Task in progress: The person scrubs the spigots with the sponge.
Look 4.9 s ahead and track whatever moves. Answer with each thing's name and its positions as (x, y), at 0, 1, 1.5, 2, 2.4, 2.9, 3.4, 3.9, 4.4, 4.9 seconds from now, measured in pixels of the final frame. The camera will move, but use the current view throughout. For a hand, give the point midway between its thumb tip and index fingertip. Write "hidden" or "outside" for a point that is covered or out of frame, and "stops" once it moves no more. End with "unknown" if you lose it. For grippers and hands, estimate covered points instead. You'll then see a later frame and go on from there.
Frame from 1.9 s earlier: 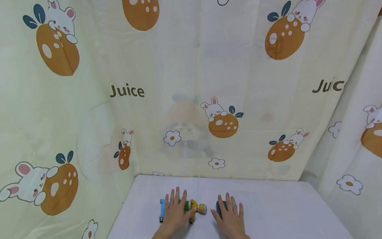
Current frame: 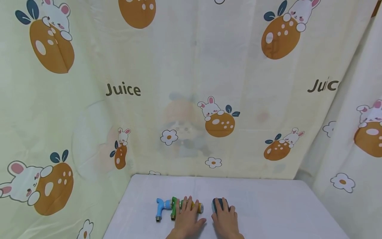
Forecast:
yellow spigot: (196, 207) (197, 207) (195, 202) (192, 192) (194, 191) (197, 198) (200, 203) (206, 207) (208, 206) (195, 196)
blue sponge with dark scouring side: (218, 205) (210, 199) (207, 197) (201, 200) (201, 199) (201, 197) (205, 198) (207, 196) (210, 197) (211, 196)
left hand: (208, 207) (211, 212) (204, 196) (202, 192) (205, 193) (208, 194) (211, 198) (215, 203) (217, 203) (203, 192)
right hand: (221, 203) (214, 196) (213, 194) (208, 196) (208, 192) (209, 189) (211, 188) (215, 186) (218, 186) (215, 187)

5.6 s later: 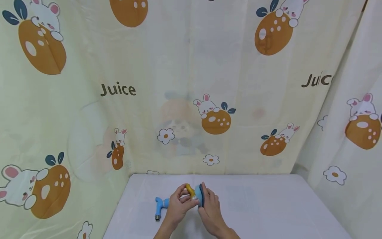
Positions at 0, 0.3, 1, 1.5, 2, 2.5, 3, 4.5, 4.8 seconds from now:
yellow spigot: (190, 191) (190, 191) (197, 197) (184, 190) (182, 189) (182, 190) (184, 193) (189, 189) (188, 191)
left hand: (199, 188) (198, 188) (204, 192) (189, 184) (190, 182) (190, 182) (193, 186) (197, 187) (196, 189)
right hand: (207, 191) (206, 191) (207, 194) (207, 192) (198, 198) (198, 197) (202, 199) (203, 187) (201, 189)

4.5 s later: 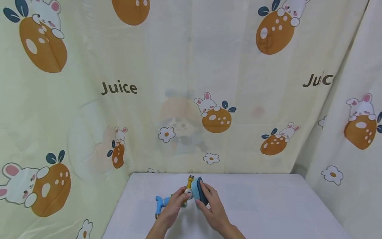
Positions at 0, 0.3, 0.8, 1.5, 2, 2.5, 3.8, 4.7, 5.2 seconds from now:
yellow spigot: (189, 188) (189, 190) (185, 188) (188, 188) (191, 191) (193, 194) (195, 198) (187, 191) (192, 192)
blue sponge with dark scouring side: (199, 191) (196, 192) (195, 193) (195, 194) (197, 198) (198, 198) (207, 195) (198, 196) (204, 193)
right hand: (204, 186) (202, 188) (202, 189) (201, 188) (203, 186) (203, 186) (213, 182) (204, 189) (207, 188)

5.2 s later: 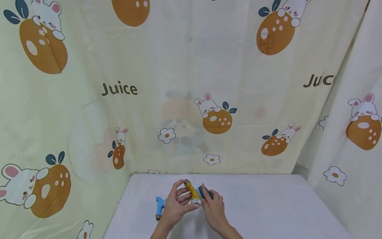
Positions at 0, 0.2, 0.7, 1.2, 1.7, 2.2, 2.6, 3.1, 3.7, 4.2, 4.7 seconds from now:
yellow spigot: (193, 193) (191, 193) (182, 190) (181, 190) (180, 193) (183, 196) (183, 199) (190, 200) (195, 206) (186, 195) (188, 194)
blue sponge with dark scouring side: (204, 193) (206, 194) (198, 197) (195, 198) (198, 198) (197, 199) (197, 198) (202, 195) (201, 197) (198, 196) (196, 198)
left hand: (198, 189) (194, 189) (187, 183) (188, 183) (189, 186) (191, 193) (193, 197) (198, 196) (203, 202) (196, 191) (197, 192)
right hand: (208, 188) (210, 187) (203, 193) (198, 197) (200, 197) (200, 198) (200, 197) (206, 190) (206, 187) (204, 191) (202, 194)

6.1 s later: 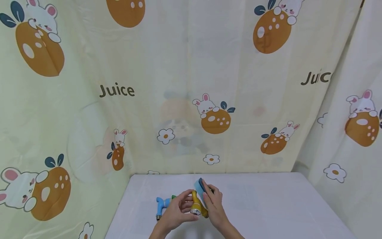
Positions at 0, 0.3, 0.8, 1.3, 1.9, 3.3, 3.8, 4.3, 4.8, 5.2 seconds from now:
yellow spigot: (198, 204) (186, 199) (184, 193) (191, 202) (192, 202) (184, 195) (183, 195) (186, 197) (187, 198) (179, 192)
blue sponge with dark scouring side: (202, 191) (198, 195) (194, 197) (197, 193) (198, 192) (196, 196) (196, 195) (199, 193) (201, 194) (197, 197)
left hand: (202, 197) (193, 193) (195, 193) (200, 195) (200, 197) (192, 193) (191, 193) (191, 193) (193, 194) (185, 186)
right hand: (208, 183) (205, 190) (199, 194) (201, 189) (202, 186) (203, 194) (199, 193) (199, 192) (203, 190) (200, 194)

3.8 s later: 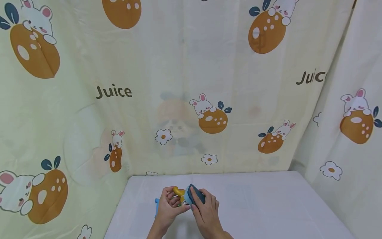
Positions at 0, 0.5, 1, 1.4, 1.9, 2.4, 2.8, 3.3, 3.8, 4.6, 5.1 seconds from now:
yellow spigot: (181, 195) (184, 197) (185, 199) (177, 192) (177, 194) (180, 199) (180, 199) (184, 201) (186, 202) (192, 201) (185, 191)
blue sponge with dark scouring side: (194, 195) (197, 193) (199, 194) (195, 197) (192, 198) (194, 197) (195, 195) (196, 197) (198, 194) (209, 189) (196, 198)
left hand: (189, 193) (189, 193) (191, 195) (183, 186) (186, 188) (192, 195) (191, 195) (193, 198) (196, 198) (197, 197) (194, 190)
right hand: (197, 193) (198, 192) (201, 190) (198, 194) (195, 198) (196, 197) (197, 197) (199, 198) (201, 196) (212, 187) (203, 194)

